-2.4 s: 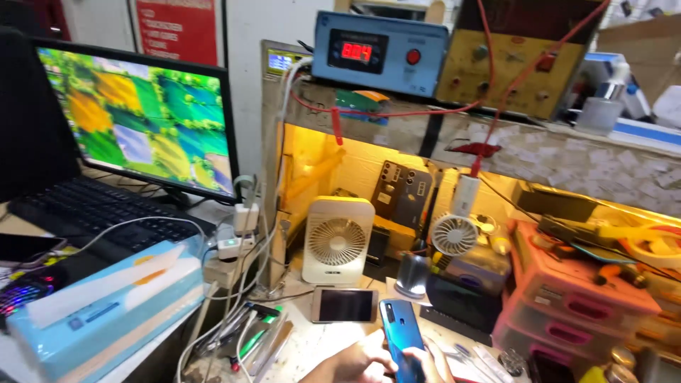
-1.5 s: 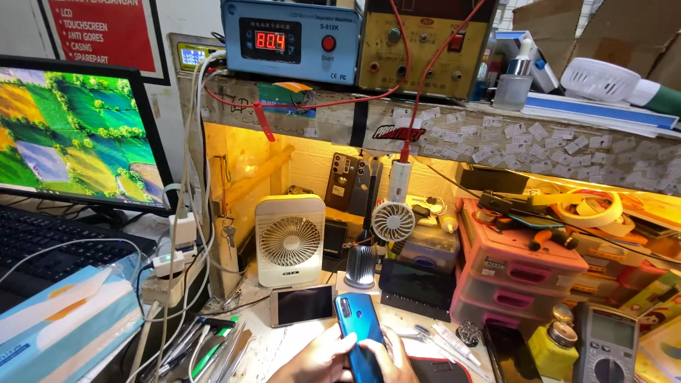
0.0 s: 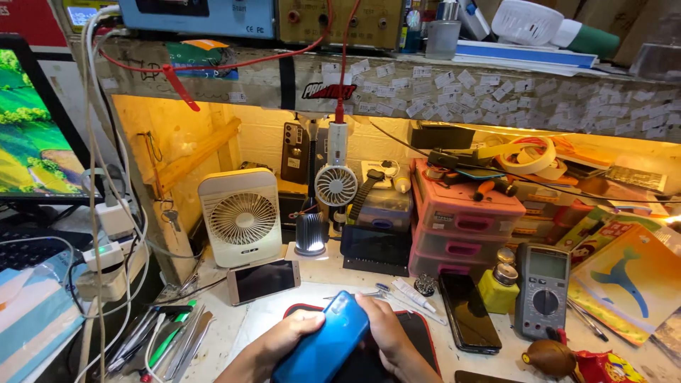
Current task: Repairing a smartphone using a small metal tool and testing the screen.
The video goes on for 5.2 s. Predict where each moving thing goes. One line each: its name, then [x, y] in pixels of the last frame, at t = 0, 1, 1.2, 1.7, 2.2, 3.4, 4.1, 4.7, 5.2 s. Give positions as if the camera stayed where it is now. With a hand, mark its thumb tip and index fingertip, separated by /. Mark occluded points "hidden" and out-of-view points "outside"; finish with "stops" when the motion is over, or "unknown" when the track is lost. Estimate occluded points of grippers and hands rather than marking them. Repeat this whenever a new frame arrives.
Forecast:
blue smartphone with cracked screen: [322, 343] [319, 331] [318, 329] [318, 322] [312, 304] [309, 308] [308, 306] [330, 286] [329, 282]
left hand: [326, 316]/[340, 331] [316, 297]/[335, 306] [315, 294]/[332, 309] [311, 287]/[329, 298] [296, 278]/[323, 291] [286, 274]/[316, 286] [286, 278]/[312, 286] [323, 305]/[317, 334] [328, 318]/[309, 338]
right hand: [356, 292]/[357, 314] [344, 304]/[349, 332] [336, 314]/[348, 340] [327, 326]/[340, 357] [318, 335]/[333, 359] [315, 348]/[334, 367] [321, 330]/[334, 351] [341, 306]/[345, 330] [332, 318]/[338, 334]

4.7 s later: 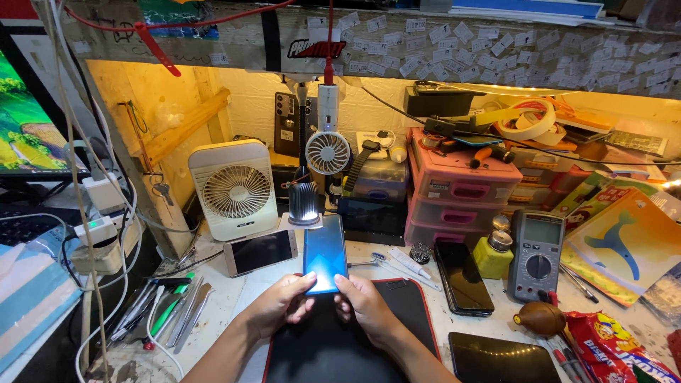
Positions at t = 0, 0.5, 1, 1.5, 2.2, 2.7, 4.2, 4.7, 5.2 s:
blue smartphone with cracked screen: [325, 256] [324, 253] [332, 257] [340, 267] [332, 281] [318, 291] [334, 272] [327, 273] [330, 276]
left hand: [318, 275]/[312, 303] [323, 287]/[305, 307] [328, 291]/[315, 316] [327, 294]/[316, 327] [314, 268]/[308, 298] [304, 262]/[292, 283] [327, 283]/[326, 295] [323, 283]/[324, 294] [324, 285]/[321, 299]
right hand: [336, 276]/[340, 299] [327, 287]/[334, 303] [346, 267]/[358, 288] [355, 258]/[352, 278] [341, 271]/[335, 291] [330, 285]/[340, 305] [343, 274]/[353, 253] [343, 276]/[343, 255] [343, 278]/[344, 250]

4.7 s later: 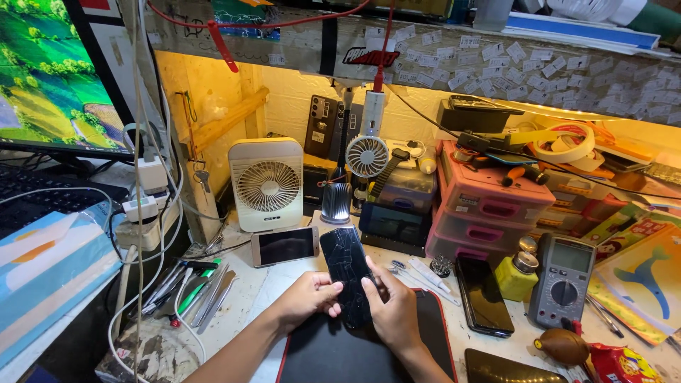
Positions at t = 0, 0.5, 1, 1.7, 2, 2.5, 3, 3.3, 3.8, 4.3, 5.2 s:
blue smartphone with cracked screen: [348, 277] [351, 280] [353, 284] [345, 267] [354, 260] [354, 256] [348, 271] [352, 288] [338, 326] [337, 336] [344, 344]
left hand: [344, 285]/[343, 297] [345, 288]/[340, 301] [345, 293]/[344, 307] [334, 267]/[326, 283] [348, 292]/[339, 315] [347, 293]/[337, 317] [336, 270]/[327, 302] [345, 282]/[338, 311] [342, 278]/[343, 301] [348, 287]/[344, 313] [339, 277]/[341, 278]
right hand: [365, 281]/[366, 260] [364, 283]/[367, 256] [366, 284]/[367, 254] [357, 288]/[356, 325] [360, 280]/[354, 314] [349, 291]/[365, 318] [360, 283]/[363, 321] [367, 276]/[381, 301] [360, 280]/[371, 304] [356, 284]/[364, 310] [371, 292]/[383, 317]

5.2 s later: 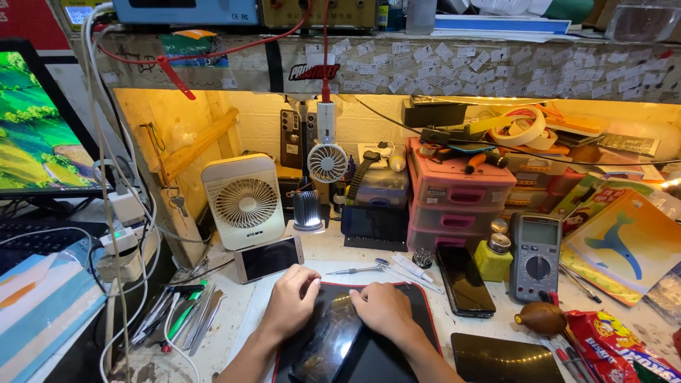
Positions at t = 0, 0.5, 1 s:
right hand: [352, 289]/[366, 311] [362, 288]/[381, 310] [359, 288]/[373, 306]

